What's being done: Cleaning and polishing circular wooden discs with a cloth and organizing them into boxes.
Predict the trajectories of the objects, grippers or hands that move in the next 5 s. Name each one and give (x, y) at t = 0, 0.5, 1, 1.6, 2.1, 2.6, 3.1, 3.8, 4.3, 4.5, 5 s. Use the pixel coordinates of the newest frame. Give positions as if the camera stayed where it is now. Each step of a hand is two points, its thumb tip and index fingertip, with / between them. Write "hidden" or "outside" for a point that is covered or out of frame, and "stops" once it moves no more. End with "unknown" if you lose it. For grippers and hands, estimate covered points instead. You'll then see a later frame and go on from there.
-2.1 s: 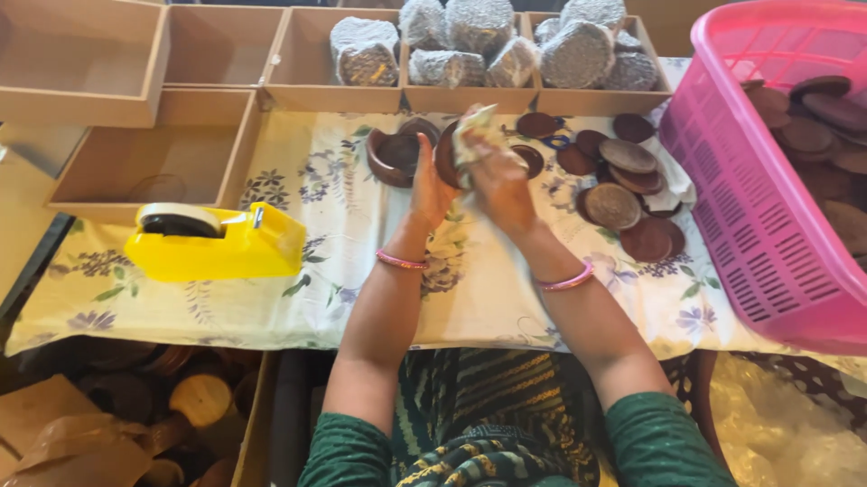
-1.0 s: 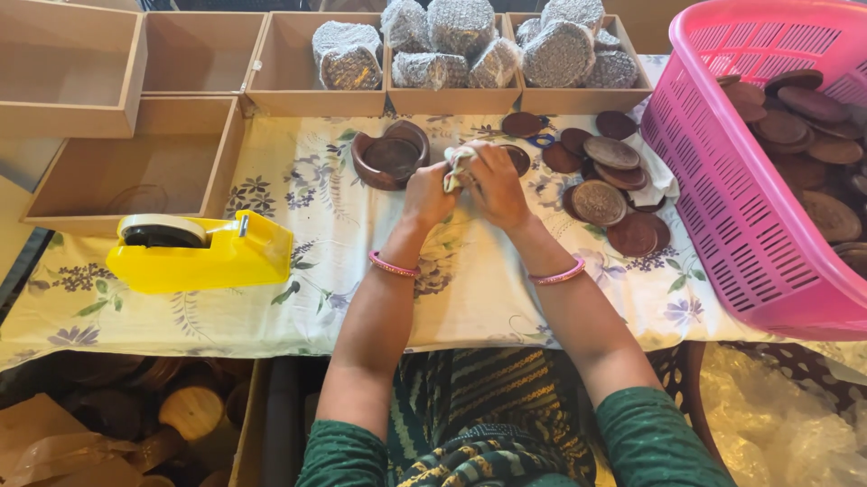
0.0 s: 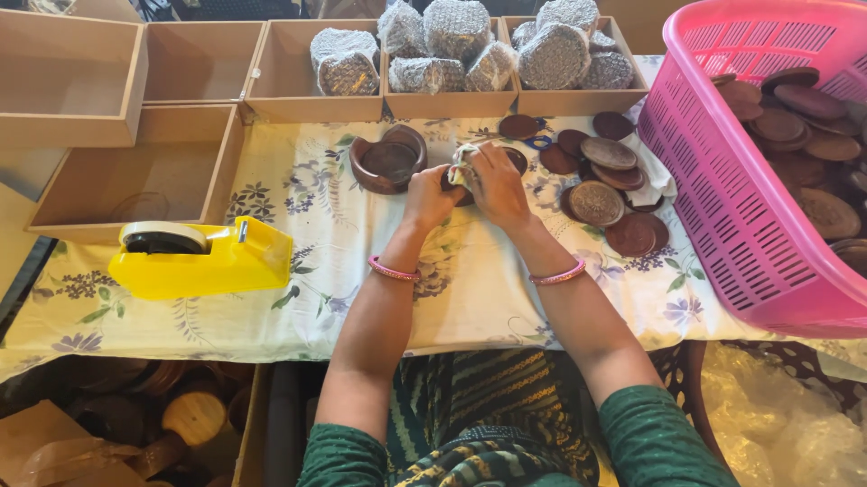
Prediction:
patterned cleaning cloth: (463, 162) (472, 145) (446, 151) (438, 159) (477, 137) (533, 117) (608, 150) (452, 149) (454, 145) (466, 137) (472, 137)
dark brown wooden disc: (459, 185) (458, 169) (432, 170) (429, 159) (468, 186) (410, 150) (409, 149) (388, 157) stops
light brown wooden disc: (608, 154) (608, 154) (608, 154) (608, 154) (608, 154) (608, 154) (635, 170) (438, 143) (442, 156) (452, 162) (457, 166)
left hand: (464, 188)/(460, 176) (445, 154)/(458, 146) (404, 142)/(441, 136) (407, 139)/(426, 119) (454, 157)/(481, 147) (443, 170)/(423, 149) (444, 162)/(413, 153) (409, 148)/(457, 134) (427, 147)/(458, 139) (436, 151)/(463, 141) (439, 150)/(474, 144)
right hand: (464, 166)/(466, 152) (472, 154)/(472, 134) (434, 194)/(422, 175) (450, 177)/(442, 165) (478, 146)/(484, 131) (537, 138)/(537, 115) (602, 153)/(615, 155) (444, 195)/(443, 166) (445, 189)/(447, 164) (458, 172)/(465, 136) (463, 168)/(473, 133)

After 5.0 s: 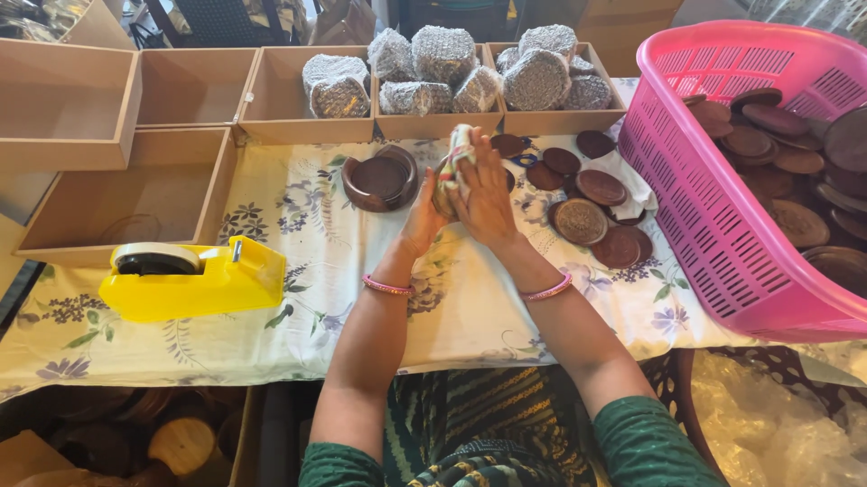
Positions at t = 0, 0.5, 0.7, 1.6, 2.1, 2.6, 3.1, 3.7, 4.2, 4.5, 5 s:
patterned cleaning cloth: (458, 157) (441, 180) (440, 164) (431, 189) (427, 182) (443, 181) (460, 168) (471, 169) (464, 149) (450, 142) (463, 147)
light brown wooden disc: (446, 184) (433, 170) (433, 175) (437, 169) (434, 168) (440, 172) (444, 178) (463, 165) (458, 170) (448, 176) (442, 165)
left hand: (426, 170)/(459, 164) (398, 163)/(437, 155) (410, 165)/(440, 158) (403, 166)/(433, 164) (400, 165)/(436, 165) (411, 168)/(440, 164) (419, 168)/(445, 164) (438, 153)/(449, 150) (433, 155)/(449, 148) (428, 160)/(450, 150) (414, 153)/(437, 149)
right hand: (450, 186)/(459, 153) (446, 211)/(444, 187) (450, 202)/(443, 179) (442, 210)/(432, 195) (423, 221)/(425, 185) (446, 200)/(444, 181) (458, 184)/(460, 165) (469, 190)/(468, 165) (470, 164)/(469, 147) (447, 167)/(445, 147) (457, 173)/(454, 157)

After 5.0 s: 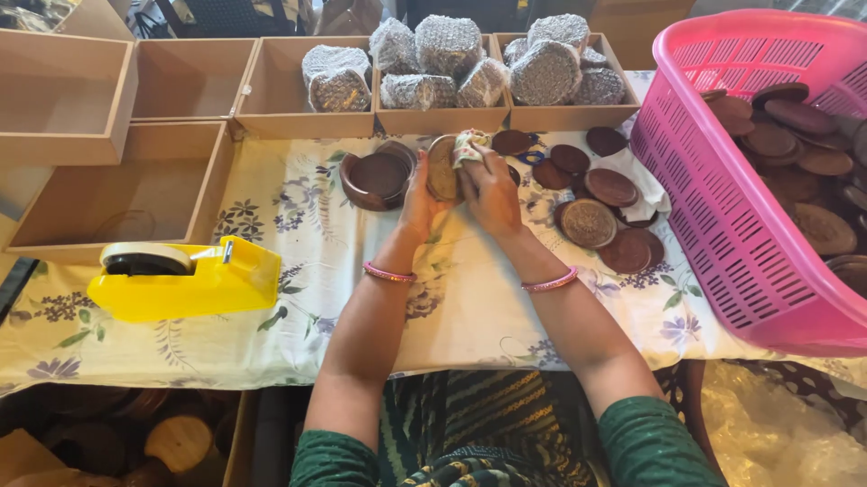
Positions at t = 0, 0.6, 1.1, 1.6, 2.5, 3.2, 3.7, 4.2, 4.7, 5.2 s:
patterned cleaning cloth: (469, 149) (441, 166) (429, 166) (438, 165) (454, 149) (435, 171) (484, 160) (454, 146) (428, 164) (424, 176)
light brown wooden disc: (446, 168) (437, 160) (438, 159) (439, 160) (435, 170) (439, 162) (457, 182) (439, 178) (421, 173) (426, 169)
left hand: (418, 154)/(443, 150) (400, 154)/(446, 152) (393, 156)/(442, 151) (404, 155)/(441, 150) (405, 153)/(442, 143) (397, 154)/(434, 145) (433, 160)/(454, 162) (421, 164)/(445, 152) (402, 158)/(428, 138) (403, 161)/(421, 134)
right hand: (462, 176)/(459, 159) (438, 201)/(437, 180) (426, 213)/(426, 194) (434, 199)/(436, 185) (439, 188)/(447, 156) (427, 211)/(425, 186) (465, 172)/(480, 159) (443, 186)/(450, 158) (429, 200)/(428, 180) (430, 209)/(422, 192)

